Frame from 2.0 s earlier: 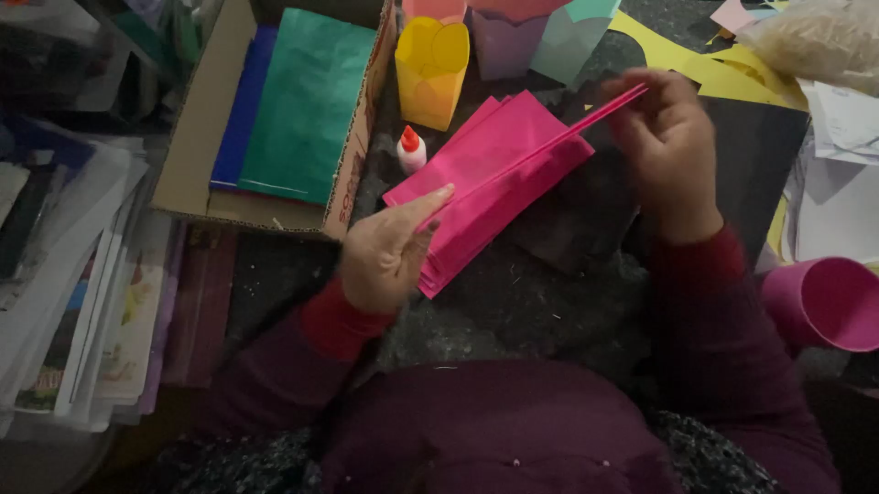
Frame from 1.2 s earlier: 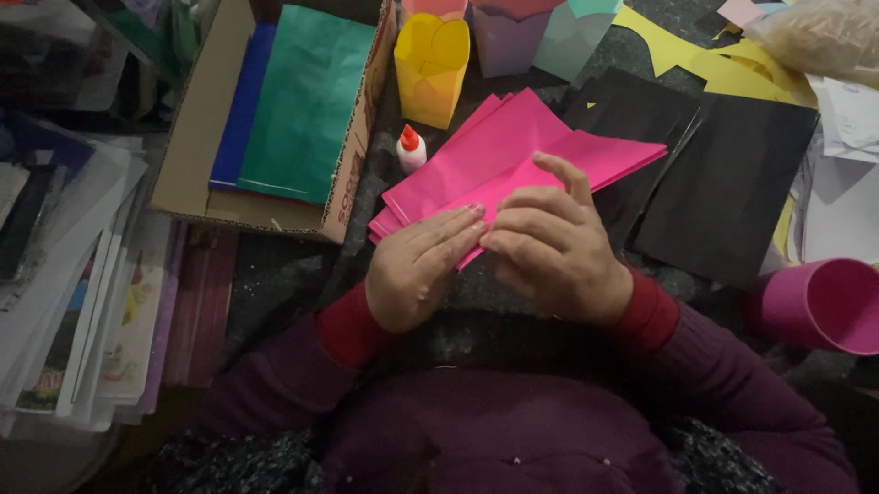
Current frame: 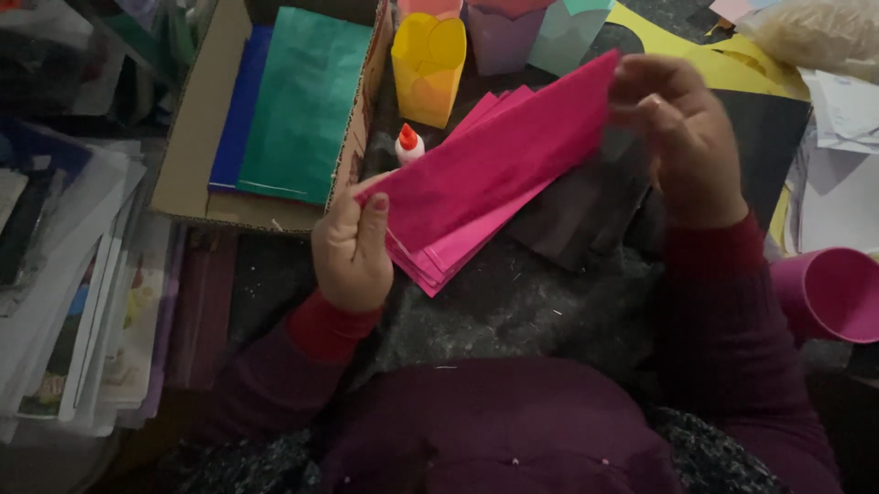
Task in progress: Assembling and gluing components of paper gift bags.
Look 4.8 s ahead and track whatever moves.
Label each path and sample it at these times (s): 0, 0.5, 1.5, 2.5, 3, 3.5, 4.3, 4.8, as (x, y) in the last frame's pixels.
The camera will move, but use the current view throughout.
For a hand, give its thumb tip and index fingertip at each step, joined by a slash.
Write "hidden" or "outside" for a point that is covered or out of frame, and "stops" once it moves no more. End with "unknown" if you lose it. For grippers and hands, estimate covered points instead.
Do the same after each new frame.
pink paper bag: (492, 154) (503, 146) (491, 173) hidden hidden hidden hidden hidden
stack of pink paper bags: (460, 240) (460, 240) (484, 184) (478, 155) (519, 175) (528, 174) (535, 123) (523, 133)
left hand: (384, 197)/(395, 183) (415, 198)/(408, 172) (432, 238)/(458, 225) (428, 237)/(437, 198) (481, 254)/(476, 222) (467, 220)/(454, 172) (455, 212)/(472, 187) (461, 212)/(470, 190)
right hand: (646, 106)/(626, 67) (614, 113)/(616, 112) (621, 140)/(671, 104) (617, 110)/(628, 103) (533, 154)/(517, 181) (563, 173)/(567, 164) (595, 121)/(582, 103) (589, 115)/(571, 118)

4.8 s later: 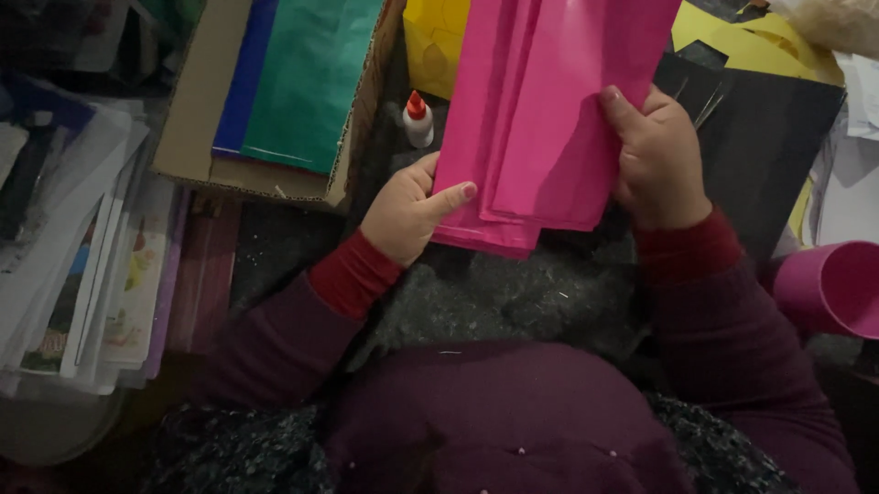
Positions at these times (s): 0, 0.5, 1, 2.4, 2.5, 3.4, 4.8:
stack of pink paper bags: (547, 107) (542, 102) (557, 102) (519, 96) (519, 93) (495, 101) (526, 99)
left hand: (471, 190)/(480, 167) (460, 194)/(468, 170) (474, 201)/(474, 161) (471, 173)/(469, 157) (467, 173)/(467, 153) (432, 162)/(447, 136) (452, 158)/(463, 142)
right hand: (614, 91)/(593, 93) (678, 72)/(665, 97) (626, 115)/(619, 114) (604, 99)/(606, 93) (659, 77)/(653, 67) (659, 78)/(645, 63) (574, 116)/(571, 102)

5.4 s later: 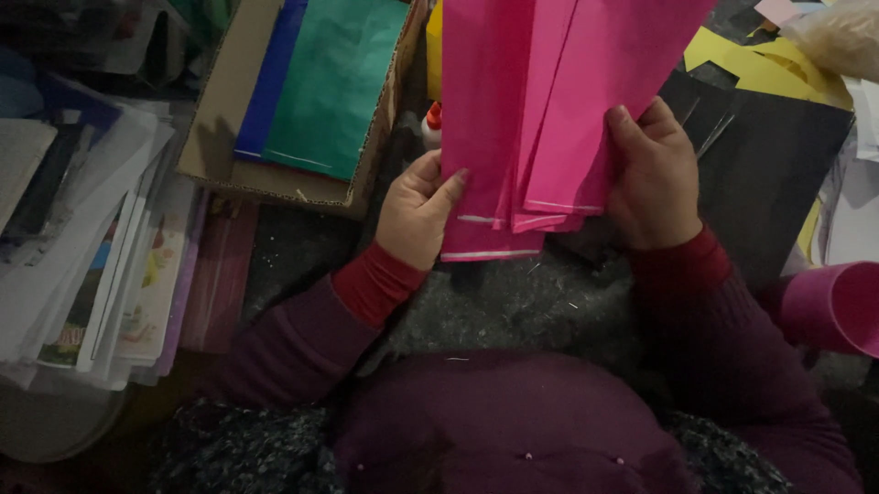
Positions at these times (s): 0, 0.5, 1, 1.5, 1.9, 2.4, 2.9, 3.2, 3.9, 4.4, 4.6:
stack of pink paper bags: (549, 107) (546, 114) (548, 118) (544, 120) (532, 102) (497, 129) (495, 136) (496, 112) (480, 110) (497, 113) (459, 95)
left hand: (466, 178)/(474, 154) (471, 183)/(478, 152) (445, 163)/(464, 160) (457, 172)/(467, 171) (482, 187)/(473, 149) (453, 204)/(445, 146) (464, 213)/(463, 177) (471, 193)/(459, 153) (470, 183)/(440, 133) (473, 183)/(436, 136) (434, 173)/(407, 110)
right hand: (620, 113)/(614, 90) (602, 124)/(598, 104) (633, 112)/(623, 82) (596, 132)/(600, 109) (552, 149)/(596, 99) (511, 201)/(537, 127) (528, 205)/(525, 134) (535, 195)/(520, 150) (515, 189)/(548, 110) (534, 194)/(539, 118) (522, 184)/(536, 105)

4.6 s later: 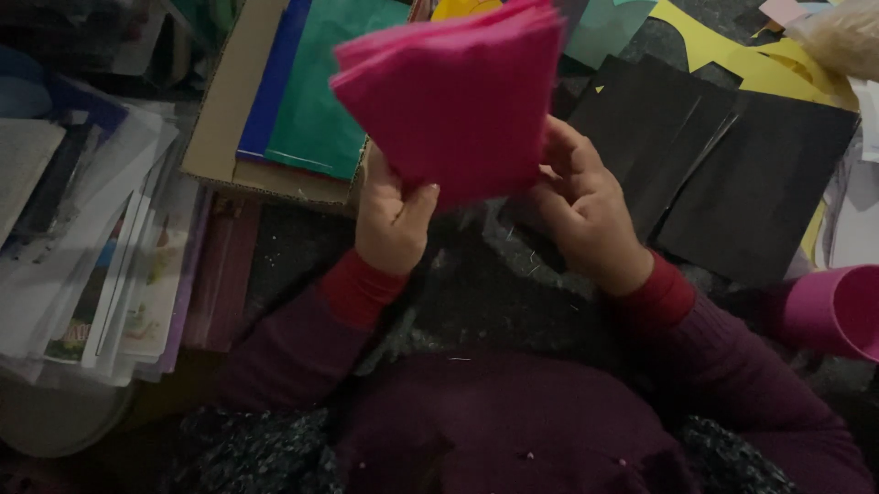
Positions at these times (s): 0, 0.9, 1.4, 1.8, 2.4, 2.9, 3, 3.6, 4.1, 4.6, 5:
stack of pink paper bags: (460, 103) (480, 126) (480, 116) (494, 107) (502, 113) (506, 108) (507, 106) (499, 110) (507, 121) (503, 109) (413, 14)
left hand: (437, 180)/(409, 118) (440, 201)/(441, 151) (450, 185)/(431, 140) (462, 169)/(443, 131) (465, 168)/(449, 129) (472, 159)/(401, 76) (469, 149)/(402, 67) (450, 157)/(441, 105) (454, 169)/(457, 146) (442, 185)/(450, 173) (376, 131)/(350, 87)
right hand: (524, 190)/(537, 112) (521, 198)/(500, 166) (507, 197)/(517, 152) (516, 192)/(548, 121) (546, 169)/(577, 114) (539, 185)/(570, 114) (536, 188)/(572, 109) (523, 187)/(560, 107) (542, 178)/(539, 131) (538, 167)/(531, 144) (546, 164)/(543, 133)

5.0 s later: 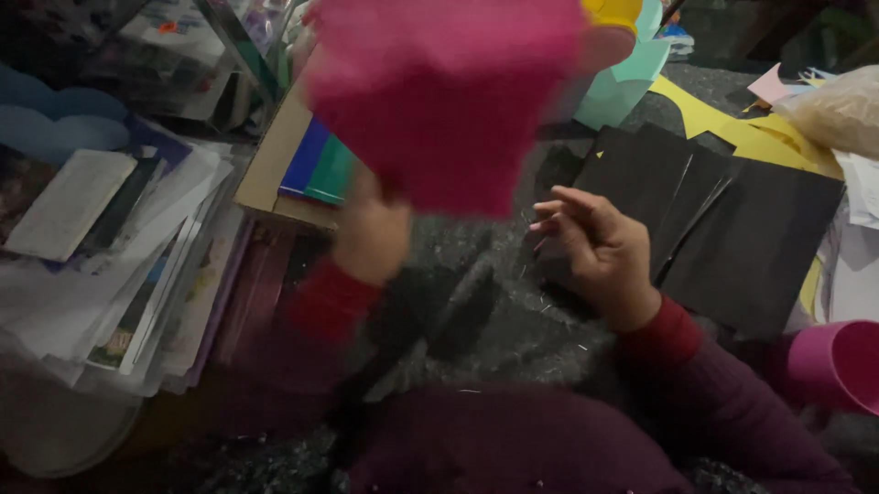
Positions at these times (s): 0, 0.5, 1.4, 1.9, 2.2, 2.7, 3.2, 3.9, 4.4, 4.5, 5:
stack of pink paper bags: (446, 96) (355, 110) (362, 157) stops
stack of black paper bags: (635, 192) (635, 192) (622, 212) (637, 214) (634, 204) (629, 203) (638, 185) (626, 157) (624, 156) (621, 158) (618, 205)
pink paper bag with white strip: hidden hidden hidden hidden hidden (596, 298) (596, 298) (621, 234) (683, 210) (726, 188) (803, 170)
left hand: (410, 185)/(392, 149) (307, 141)/(303, 131) (585, 302)/(571, 221) (578, 304)/(575, 228) (582, 304)/(571, 219) (569, 282)/(570, 225) (575, 287)/(567, 222) (551, 250)/(557, 211) (545, 252)/(550, 205) (547, 254)/(556, 201) (562, 317)/(574, 224)
right hand: (555, 217)/(553, 191) (591, 207)/(589, 185) (673, 193)/(685, 183) (666, 196)/(726, 176) (664, 187)/(717, 160) (687, 190)/(699, 193) (674, 160)/(653, 177) (667, 207)/(698, 184) (752, 157)/(759, 152) (819, 142)/(814, 138) outside

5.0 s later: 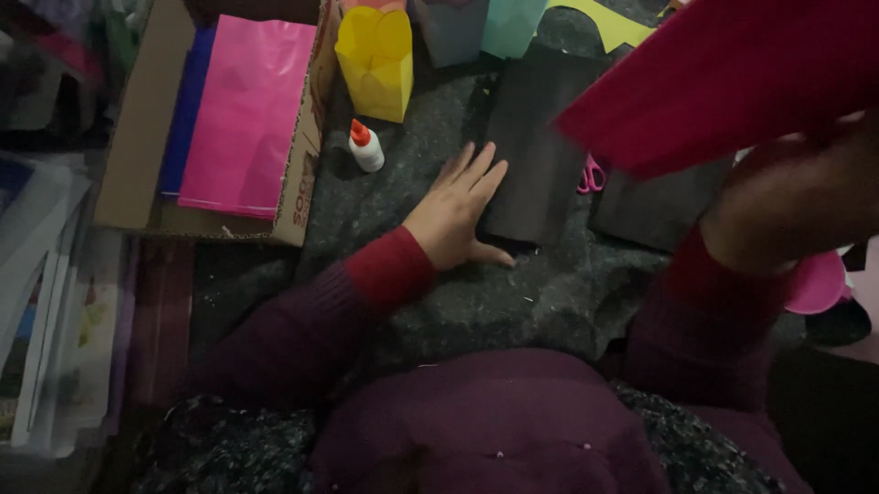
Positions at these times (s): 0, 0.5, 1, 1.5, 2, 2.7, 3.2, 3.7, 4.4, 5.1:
stack of black paper bags: (536, 148) (512, 204) stops
pink paper bag with white strip: (728, 75) (556, 91) (573, 91) (556, 89) (563, 65) (571, 66) (575, 69) (599, 92) (548, 61) (531, 65)
left hand: (503, 264)/(503, 163) (456, 172)/(464, 160) (445, 168)/(449, 139) (443, 156)/(401, 91) (453, 164)/(463, 159) (459, 173)/(455, 173) (393, 122)/(396, 130) (471, 186)/(463, 199) (450, 168)/(445, 179) (437, 172)/(441, 180)
right hand: (855, 106)/(838, 84) (640, 75)/(642, 64) (623, 74)/(619, 53) (647, 74)/(640, 59) (608, 92)/(604, 85) (447, 206)/(471, 220) (456, 226)/(468, 224) (453, 211)/(468, 209) (541, 142)/(566, 149) (728, 46)/(711, 65)

